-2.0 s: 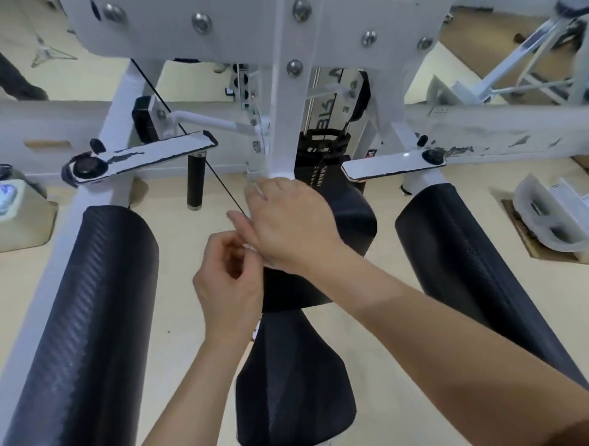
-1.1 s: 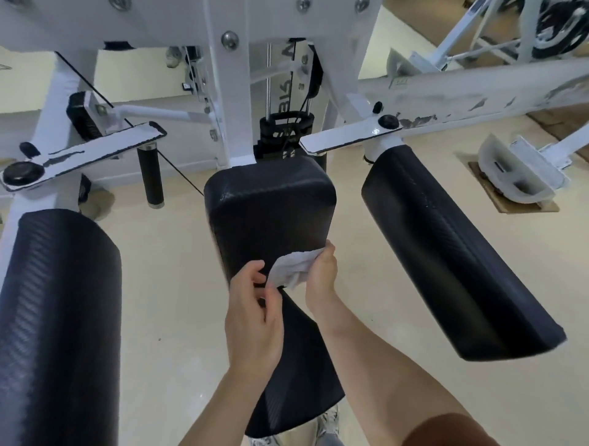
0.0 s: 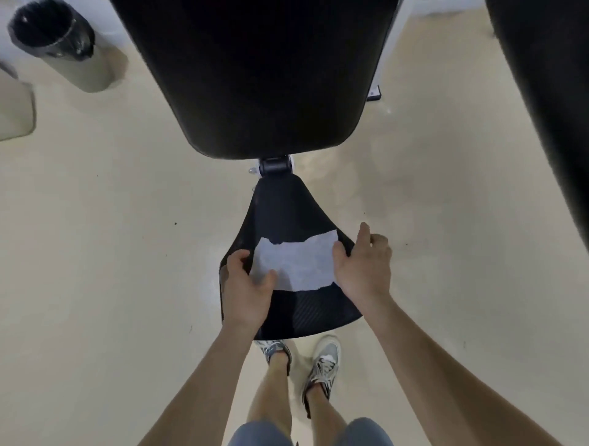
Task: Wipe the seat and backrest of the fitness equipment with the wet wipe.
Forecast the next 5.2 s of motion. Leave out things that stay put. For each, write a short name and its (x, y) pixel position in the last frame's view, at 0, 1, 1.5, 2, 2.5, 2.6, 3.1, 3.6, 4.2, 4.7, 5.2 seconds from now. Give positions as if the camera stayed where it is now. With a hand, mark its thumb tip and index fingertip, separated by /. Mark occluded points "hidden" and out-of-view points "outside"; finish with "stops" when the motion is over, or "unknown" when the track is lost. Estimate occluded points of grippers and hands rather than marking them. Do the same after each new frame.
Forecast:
white wet wipe: (296, 263) (325, 271) (286, 290) (286, 256) (277, 232) (278, 204) (303, 255) (332, 254) (292, 312) (254, 274) (254, 302)
left hand: (272, 272)/(254, 255) (240, 301)/(232, 280) (227, 286)/(222, 266) (225, 281)/(219, 268) (225, 278)/(218, 264) (226, 275)/(220, 262) (221, 295)/(228, 275) (279, 294)/(282, 264) (248, 310)/(261, 284) (275, 280)/(246, 262) (263, 308)/(240, 294)
right hand: (339, 244)/(359, 227) (290, 273)/(292, 246) (262, 316)/(254, 285) (257, 275)/(254, 251) (251, 248)/(255, 218) (250, 218)/(253, 190) (275, 267)/(278, 241) (327, 257)/(342, 234) (259, 342)/(260, 303) (286, 281)/(276, 266) (302, 277)/(291, 262)

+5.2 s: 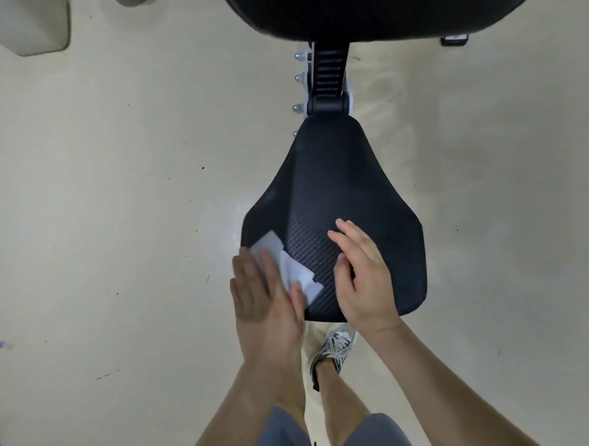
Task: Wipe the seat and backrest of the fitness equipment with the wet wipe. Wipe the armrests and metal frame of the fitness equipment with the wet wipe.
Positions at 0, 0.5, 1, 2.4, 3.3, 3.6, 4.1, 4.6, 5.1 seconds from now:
white wet wipe: (281, 270) (348, 288) (244, 291) (303, 320) hidden hidden hidden hidden hidden
left hand: (291, 280)/(264, 257) (352, 310)/(346, 266) (249, 288)/(249, 256) (315, 288)/(308, 315) unknown
right hand: (348, 251)/(335, 230) (378, 317)/(377, 283) (321, 342)/(308, 316) (330, 328)/(348, 308) unknown

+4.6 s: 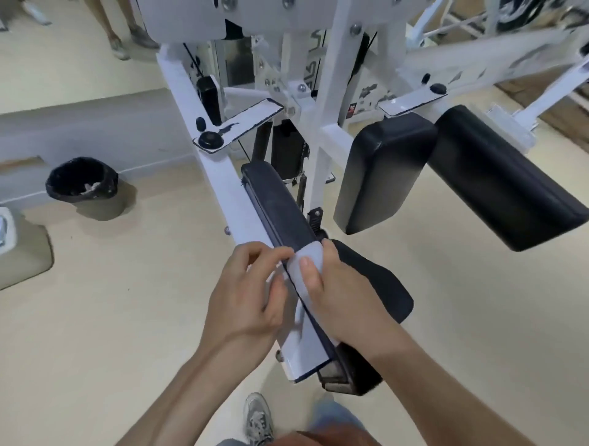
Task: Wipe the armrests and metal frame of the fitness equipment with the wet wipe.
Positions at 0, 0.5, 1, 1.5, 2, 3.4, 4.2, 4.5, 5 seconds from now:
white wet wipe: (308, 269) (291, 233) (254, 191) (275, 206) (298, 266) (343, 379) (305, 313) (311, 290) (320, 255)
left hand: (277, 272)/(292, 248) (260, 207)/(261, 177) (228, 210)/(233, 189) (232, 237)/(238, 210) (255, 237)/(258, 210) (343, 361)/(341, 300) (290, 240)/(302, 221) (299, 220)/(312, 224) (315, 214)/(308, 190)
right hand: (301, 255)/(318, 240) (284, 260)/(294, 219) (242, 178)/(253, 139) (262, 215)/(285, 164) (286, 279)/(314, 224) (320, 364)/(353, 339) (319, 314)/(352, 264) (287, 253)/(304, 232) (313, 237)/(308, 195)

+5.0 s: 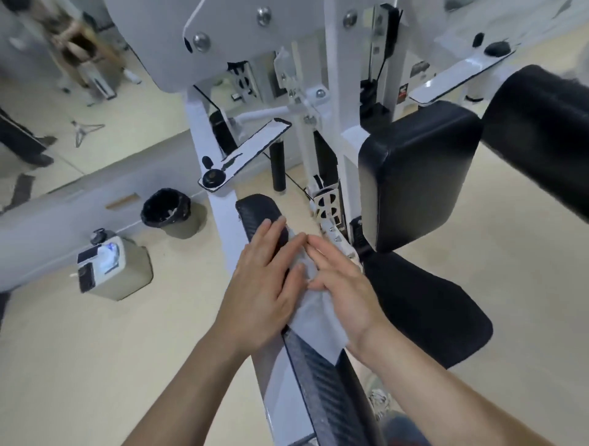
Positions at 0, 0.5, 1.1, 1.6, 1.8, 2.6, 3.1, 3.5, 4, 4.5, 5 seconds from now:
white wet wipe: (316, 303) (298, 256) (320, 279) (325, 316) (282, 239) (309, 406) (345, 381) (360, 410) outside outside outside
left hand: (299, 260)/(301, 227) (284, 236)/(268, 210) (285, 215)/(278, 193) (291, 250)/(272, 219) (276, 280)/(273, 244) (272, 438)/(275, 392) (302, 385)/(306, 339) (317, 398)/(327, 366) outside outside outside
right hand: (309, 282)/(297, 235) (291, 247)/(284, 221) (316, 273)/(304, 242) (321, 303)/(314, 262) (275, 257)/(274, 215) (304, 434)/(294, 352) (305, 354)/(316, 300) (355, 368)/(331, 356) (543, 379)/(441, 359) outside outside

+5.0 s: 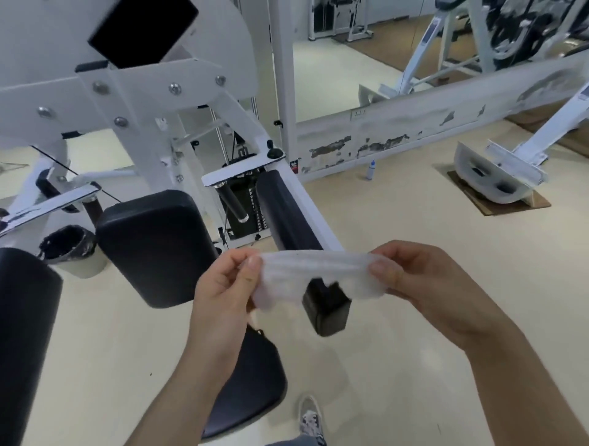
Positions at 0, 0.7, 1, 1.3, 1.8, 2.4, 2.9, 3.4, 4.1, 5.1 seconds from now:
white wet wipe: (316, 274) (301, 214) (322, 240) (319, 229) (295, 193) (303, 208) (284, 177) (313, 193) (319, 226) (291, 172)
left hand: (258, 255)/(270, 260) (312, 234)/(307, 219) (351, 268)/(336, 263) (359, 256)/(360, 253) (313, 223)/(292, 191) (309, 204)/(288, 188) (298, 188)/(272, 179) (319, 207)/(302, 193) (307, 217)/(315, 207) (305, 209)/(296, 195)
right hand: (367, 265)/(366, 272) (321, 244)/(309, 235) (333, 226)/(312, 232) (321, 236)/(311, 216) (292, 202)/(286, 182) (303, 225)/(288, 208) (280, 178)/(285, 170) (314, 191)/(305, 180) (312, 221)/(322, 212) (287, 183)/(287, 164)

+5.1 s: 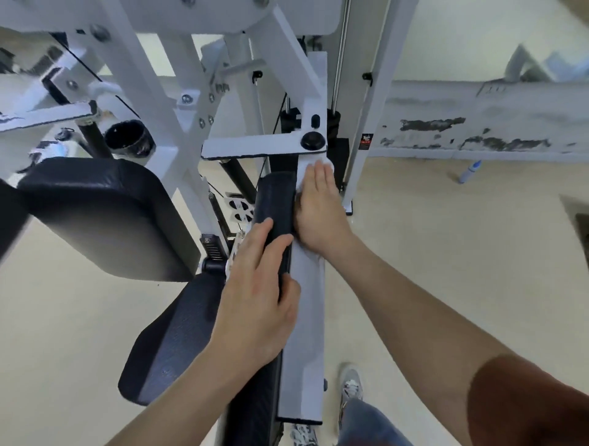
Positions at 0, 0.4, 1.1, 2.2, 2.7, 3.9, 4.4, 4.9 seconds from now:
white wet wipe: (316, 179) (314, 189) hidden (253, 152) (258, 150) (230, 152) (293, 133) (300, 117)
left hand: (284, 271)/(288, 236) (300, 218)/(284, 189) (261, 152)/(265, 136) (228, 151)/(228, 123) (233, 142)/(241, 142) (234, 164)/(212, 130) (301, 149)/(298, 113) (307, 118)/(301, 107)
right hand: (301, 196)/(316, 165) (316, 194)/(315, 171) (242, 161)/(223, 123) (248, 162)/(229, 141) (266, 128)/(269, 138) (300, 128)/(290, 123) (335, 143)/(320, 126) (338, 133)/(321, 117)

